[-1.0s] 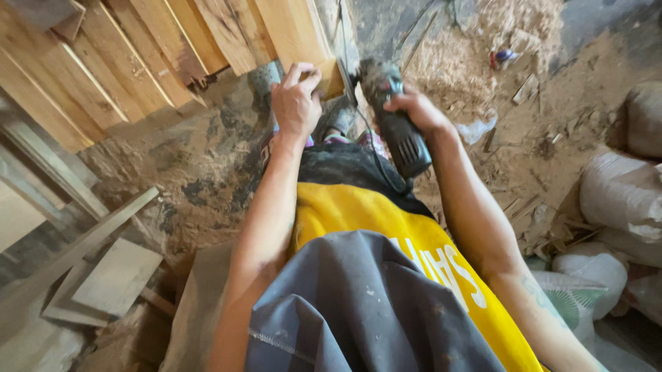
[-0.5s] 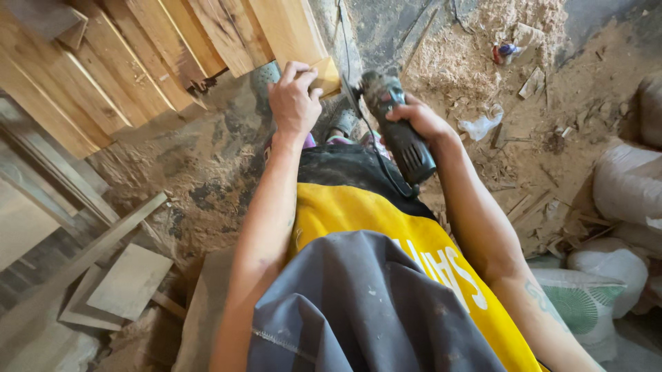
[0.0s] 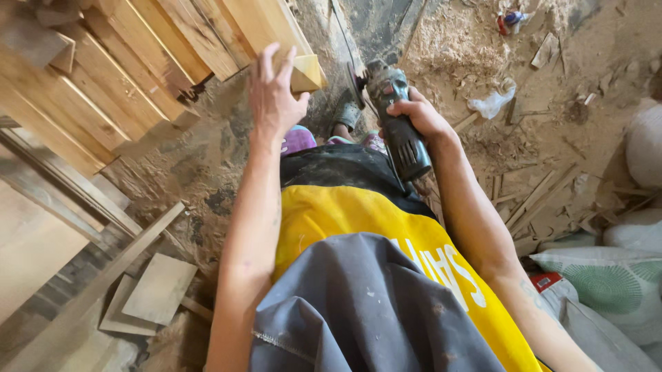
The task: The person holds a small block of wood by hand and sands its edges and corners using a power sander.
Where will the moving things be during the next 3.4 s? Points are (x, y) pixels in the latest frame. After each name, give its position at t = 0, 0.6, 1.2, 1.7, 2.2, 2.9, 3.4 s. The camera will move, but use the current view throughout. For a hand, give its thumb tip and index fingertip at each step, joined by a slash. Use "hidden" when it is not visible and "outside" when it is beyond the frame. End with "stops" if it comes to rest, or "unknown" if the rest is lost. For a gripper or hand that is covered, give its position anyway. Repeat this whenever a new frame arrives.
dark handheld power sander: (396, 119) (381, 112) (385, 110) (391, 126) (396, 113) (383, 107) (387, 116)
left hand: (306, 94)/(290, 53) (305, 90)/(303, 59) stops
right hand: (393, 110)/(387, 92) (377, 102)/(370, 88) (377, 99)/(369, 82) (384, 114)/(381, 103) (392, 101)/(388, 85) (377, 95)/(369, 78) (380, 104)/(370, 101)

